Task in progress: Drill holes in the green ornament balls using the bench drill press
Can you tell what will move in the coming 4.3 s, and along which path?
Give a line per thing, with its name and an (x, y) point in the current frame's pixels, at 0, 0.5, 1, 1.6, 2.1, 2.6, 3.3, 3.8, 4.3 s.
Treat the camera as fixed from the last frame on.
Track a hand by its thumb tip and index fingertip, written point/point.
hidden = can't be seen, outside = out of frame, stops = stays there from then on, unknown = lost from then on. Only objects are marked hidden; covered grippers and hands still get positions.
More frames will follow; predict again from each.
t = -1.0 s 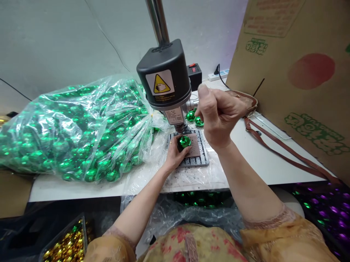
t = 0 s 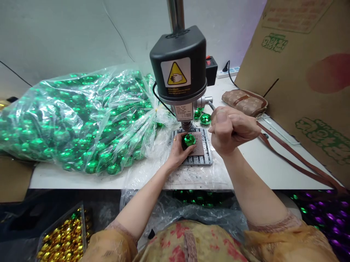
drill press feed lever: (212, 106) (212, 101) (211, 101) (211, 99) (213, 101) (214, 99) (214, 103) (213, 105) (213, 106)
green ornament ball: hidden hidden hidden hidden (177, 138) (186, 139) (189, 141) stops
left hand: (195, 144)/(188, 134) (194, 144)/(185, 135) (202, 213)/(203, 195) (168, 126)/(167, 121) (179, 140)/(177, 130) (190, 144)/(185, 131) (193, 145)/(188, 133) stops
right hand: (217, 113)/(218, 133) (220, 73)/(214, 111) (225, 56)/(216, 102) (226, 59)/(214, 103) (226, 64)/(215, 105) (225, 64)/(215, 105) (224, 93)/(218, 123) (220, 108)/(217, 131) (218, 108)/(217, 133)

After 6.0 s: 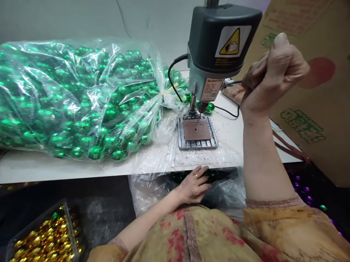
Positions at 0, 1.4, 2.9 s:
drill press feed lever: (236, 82) (231, 82) (238, 75)
clear bag of green balls: (85, 102) (45, 105) (35, 91)
left hand: (204, 190)/(210, 186) (125, 136)/(92, 133) (137, 120)/(137, 111)
right hand: (288, 34)/(258, 76) (277, 44)/(256, 82) (271, 47)/(252, 84)

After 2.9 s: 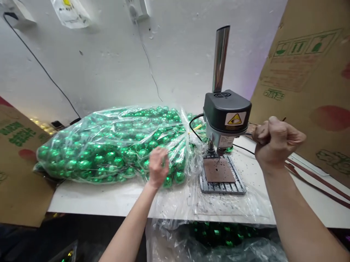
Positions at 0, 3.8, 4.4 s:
drill press feed lever: (249, 133) (259, 133) (257, 134)
clear bag of green balls: (118, 146) (127, 148) (127, 148)
left hand: (165, 159)/(166, 151) (281, 175)/(276, 170) (196, 194)/(195, 176)

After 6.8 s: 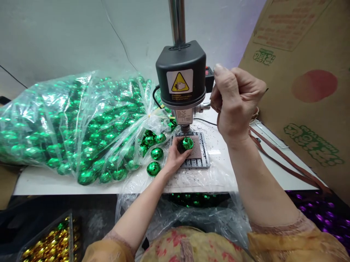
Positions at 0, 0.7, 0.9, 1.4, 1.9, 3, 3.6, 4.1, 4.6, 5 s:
drill press feed lever: (209, 106) (207, 109) (207, 109) (206, 111) (207, 115) (204, 110) (208, 108) (210, 107) (209, 106) (209, 109)
green ornament ball: (154, 169) (154, 169) (154, 169) (154, 169) (154, 169) (154, 170) (176, 147) (184, 142) (187, 143) (187, 143)
left hand: (191, 149)/(185, 139) (192, 149)/(185, 139) (192, 148)/(185, 138) (192, 149)/(186, 139) (192, 149)/(186, 139) (158, 173)/(151, 165) (178, 146)/(173, 140) (186, 145)/(181, 135) (192, 148)/(186, 137) (192, 148)/(186, 138)
right hand: (217, 62)/(215, 99) (218, 100)/(220, 127) (217, 102)/(219, 129) (215, 114)/(224, 137) (212, 126)/(225, 142) (221, 75)/(210, 103) (219, 76)/(213, 109) (223, 74)/(217, 110) (220, 72)/(217, 109) (219, 98)/(218, 126)

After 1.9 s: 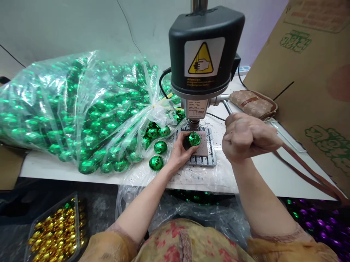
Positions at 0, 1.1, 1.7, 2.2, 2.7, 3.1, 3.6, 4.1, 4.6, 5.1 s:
drill press feed lever: (227, 108) (230, 100) (238, 97) (240, 96) (239, 95) (238, 100) (233, 103) (234, 103) (238, 99) (234, 99)
green ornament ball: (156, 163) (156, 164) (182, 141) (190, 136) (194, 138) (194, 139) (194, 139) (195, 138) (197, 203) hidden
left hand: (198, 145)/(193, 134) (160, 167)/(154, 158) (184, 141)/(178, 133) (192, 140)/(187, 129) (198, 144)/(192, 132) (199, 144)/(192, 132) (199, 144)/(192, 132) (199, 144)/(192, 132) (200, 218)/(203, 200) (188, 221)/(179, 226)
right hand: (236, 122)/(245, 142) (273, 44)/(240, 91) (276, 42)/(242, 99) (277, 43)/(248, 101) (276, 37)/(247, 100) (259, 83)/(243, 123) (244, 106)/(238, 133) (244, 106)/(240, 134) (272, 38)/(250, 96) (279, 40)/(244, 93)

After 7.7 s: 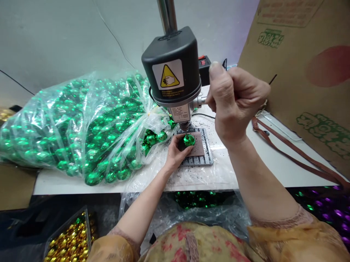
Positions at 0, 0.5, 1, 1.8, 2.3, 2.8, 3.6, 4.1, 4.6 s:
drill press feed lever: (205, 100) (206, 104) (207, 108) (203, 103) (203, 104) (204, 104) (205, 102) (205, 101) (205, 105)
green ornament ball: (189, 140) (188, 141) (187, 140) (193, 189) hidden hidden hidden hidden hidden
green ornament ball: (162, 136) (162, 136) (162, 136) (162, 136) (161, 138) (174, 140) (185, 137) (188, 140) (188, 141)
left hand: (193, 146)/(185, 135) (193, 146)/(186, 136) (193, 147)/(186, 136) (202, 191)/(197, 178) (162, 148)/(171, 142) (176, 142)/(171, 131) (187, 142)/(181, 132) (192, 147)/(186, 135) (192, 147)/(186, 135)
right hand: (214, 65)/(215, 108) (214, 97)/(216, 127) (211, 110)/(219, 133) (214, 60)/(210, 100) (217, 64)/(211, 103) (213, 63)/(211, 104) (216, 62)/(214, 106) (215, 64)/(216, 106) (214, 95)/(217, 125)

